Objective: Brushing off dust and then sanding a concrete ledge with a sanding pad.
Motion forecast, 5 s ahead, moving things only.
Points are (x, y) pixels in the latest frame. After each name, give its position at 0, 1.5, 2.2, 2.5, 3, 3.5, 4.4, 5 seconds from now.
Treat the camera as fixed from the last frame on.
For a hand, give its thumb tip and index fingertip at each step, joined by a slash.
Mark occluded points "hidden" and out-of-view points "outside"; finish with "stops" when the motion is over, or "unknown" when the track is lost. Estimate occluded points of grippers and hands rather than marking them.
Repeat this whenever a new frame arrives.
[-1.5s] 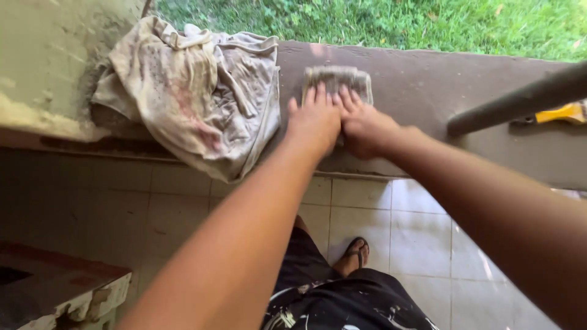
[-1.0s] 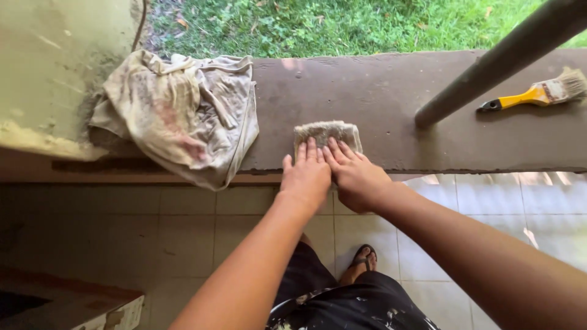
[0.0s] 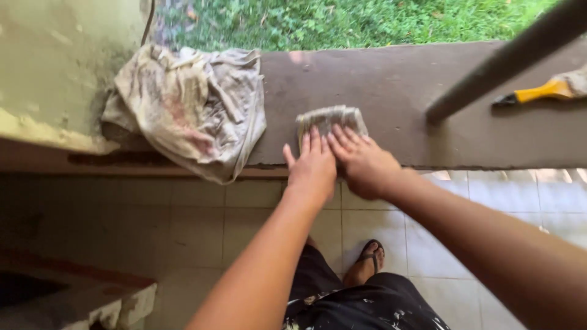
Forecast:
folded gray sanding pad: (331, 137) (331, 146) (313, 82) (327, 131) (323, 120) (311, 85) (317, 86) (329, 122)
left hand: (321, 174)/(321, 134) (324, 170)/(322, 140) (306, 103)/(306, 79) (324, 154)/(317, 126) (315, 141)/(313, 116) (306, 102)/(307, 85) (311, 102)/(309, 84) (324, 142)/(319, 117)
right hand: (345, 172)/(330, 136) (342, 178)/(329, 141) (320, 118)/(311, 80) (339, 166)/(323, 127) (334, 153)/(320, 117) (322, 124)/(311, 85) (325, 127)/(315, 84) (341, 161)/(326, 118)

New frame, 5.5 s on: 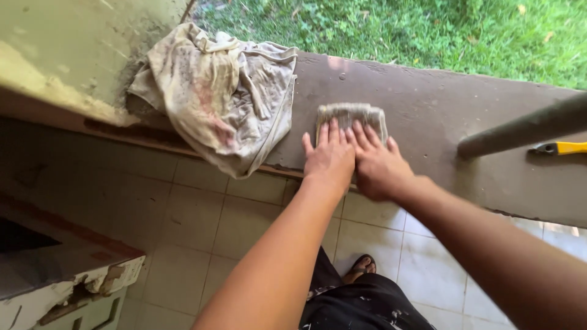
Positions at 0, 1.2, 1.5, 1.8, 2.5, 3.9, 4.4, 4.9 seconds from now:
folded gray sanding pad: (350, 134) (349, 155) (348, 107) (350, 89) (353, 157) (351, 119) (356, 91) (358, 154)
left hand: (342, 157)/(342, 131) (339, 173)/(340, 147) (338, 123)/(342, 102) (340, 100)/(343, 83) (343, 173)/(344, 151) (348, 136)/(347, 112) (350, 105)/(351, 86) (348, 174)/(349, 146)
right hand: (355, 177)/(349, 131) (353, 193)/(346, 149) (350, 145)/(345, 104) (350, 128)/(350, 86) (354, 197)/(349, 153) (352, 157)/(349, 115) (352, 132)/(352, 90) (362, 192)/(355, 150)

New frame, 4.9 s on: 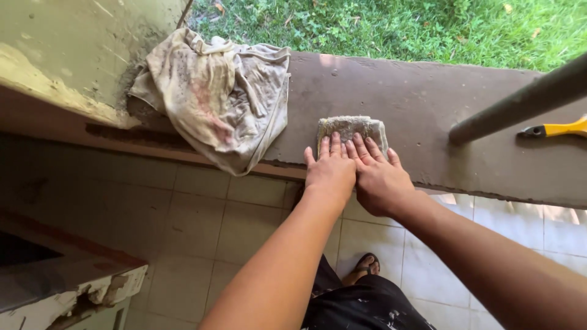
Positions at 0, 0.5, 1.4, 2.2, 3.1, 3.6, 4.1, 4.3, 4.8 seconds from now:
folded gray sanding pad: (352, 147) (352, 86) (354, 124) (356, 119) (355, 90) (357, 150) (351, 101) (349, 83) (358, 151)
left hand: (344, 166)/(344, 139) (344, 102)/(345, 85) (347, 141)/(346, 121) (356, 131)/(353, 118) (350, 105)/(350, 88) (354, 168)/(350, 145) (348, 117)/(347, 100) (344, 95)/(346, 82) (352, 168)/(351, 146)
right hand: (359, 182)/(349, 142) (354, 135)/(353, 99) (371, 151)/(376, 110) (362, 160)/(358, 121) (355, 125)/(352, 90) (363, 188)/(354, 149) (353, 140)/(347, 103) (349, 121)/(346, 84) (364, 189)/(354, 150)

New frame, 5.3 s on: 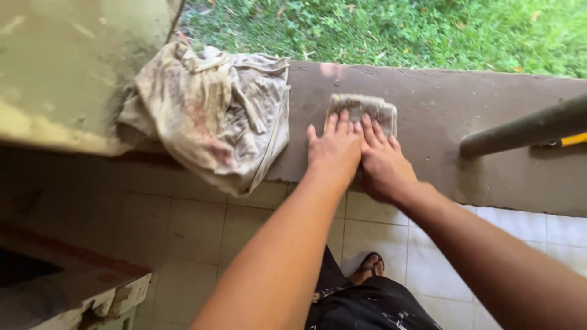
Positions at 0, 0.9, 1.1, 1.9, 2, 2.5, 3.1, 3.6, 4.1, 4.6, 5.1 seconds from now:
folded gray sanding pad: (360, 126) (368, 183) (360, 149) (376, 169) (380, 184) (373, 111) (380, 167) (366, 143) (356, 96) (383, 174) (360, 86)
left hand: (352, 147)/(355, 125) (355, 195)/(357, 166) (353, 167)/(351, 140) (363, 179)/(361, 154) (367, 194)/(365, 166) (369, 129)/(367, 113) (361, 185)/(365, 154) (349, 166)/(351, 139) (338, 123)/(344, 100) (357, 190)/(358, 163) (341, 108)/(346, 92)
right hand: (359, 166)/(357, 125) (373, 211)/(361, 172) (362, 187)/(355, 144) (374, 202)/(366, 159) (382, 211)/(371, 174) (374, 159)/(371, 115) (378, 202)/(371, 158) (366, 183)/(358, 142) (355, 142)/(351, 99) (379, 211)/(366, 168) (356, 136)/(354, 90)

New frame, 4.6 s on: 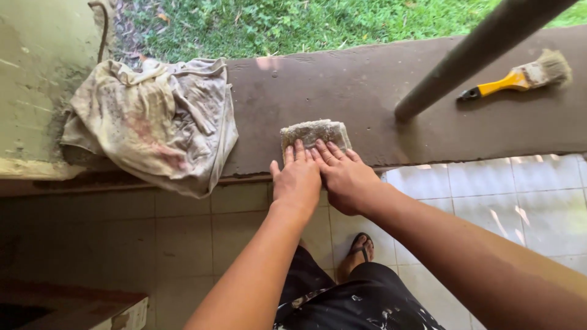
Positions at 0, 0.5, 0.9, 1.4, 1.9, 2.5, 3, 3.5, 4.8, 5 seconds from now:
folded gray sanding pad: (316, 150) (285, 74) (302, 127) (305, 140) (291, 117) (268, 142) (268, 142) (290, 121) (302, 125) (286, 94)
left hand: (309, 172)/(307, 147) (281, 98)/(284, 83) (296, 151)/(299, 127) (299, 165)/(302, 138) (281, 104)/(284, 92) (58, 24)/(72, 12) outside (279, 101)/(286, 85) (302, 160)/(298, 120) (292, 127)/(284, 90)
right hand: (331, 187)/(312, 150) (301, 123)/(291, 80) (320, 166)/(305, 126) (321, 178)/(307, 140) (307, 145)/(299, 112) (290, 169)/(286, 146) (185, 316)/(172, 269) (306, 156)/(302, 119) (322, 158)/(305, 121) (306, 127)/(291, 90)

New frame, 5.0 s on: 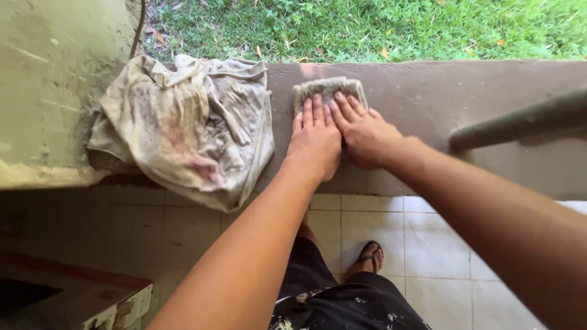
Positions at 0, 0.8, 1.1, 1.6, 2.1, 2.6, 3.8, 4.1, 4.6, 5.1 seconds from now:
folded gray sanding pad: (330, 111) (353, 180) (337, 137) (325, 110) (348, 176) (318, 93) (317, 105) (307, 84) (348, 169) (324, 106)
left hand: (329, 145)/(324, 103) (344, 209)/(342, 166) (329, 170)/(329, 128) (316, 146)/(317, 96) (336, 202)/(338, 157) (309, 123)/(310, 80) (314, 134)/(312, 94) (308, 112)/(305, 70) (342, 202)/(338, 153) (321, 128)/(319, 91)
right hand: (344, 146)/(332, 103) (367, 208)/(352, 168) (350, 164)/(337, 128) (332, 143)/(326, 96) (357, 202)/(345, 159) (328, 126)/(320, 82) (332, 140)/(319, 97) (319, 114)/(310, 69) (361, 198)/(346, 155) (337, 137)/(325, 95)

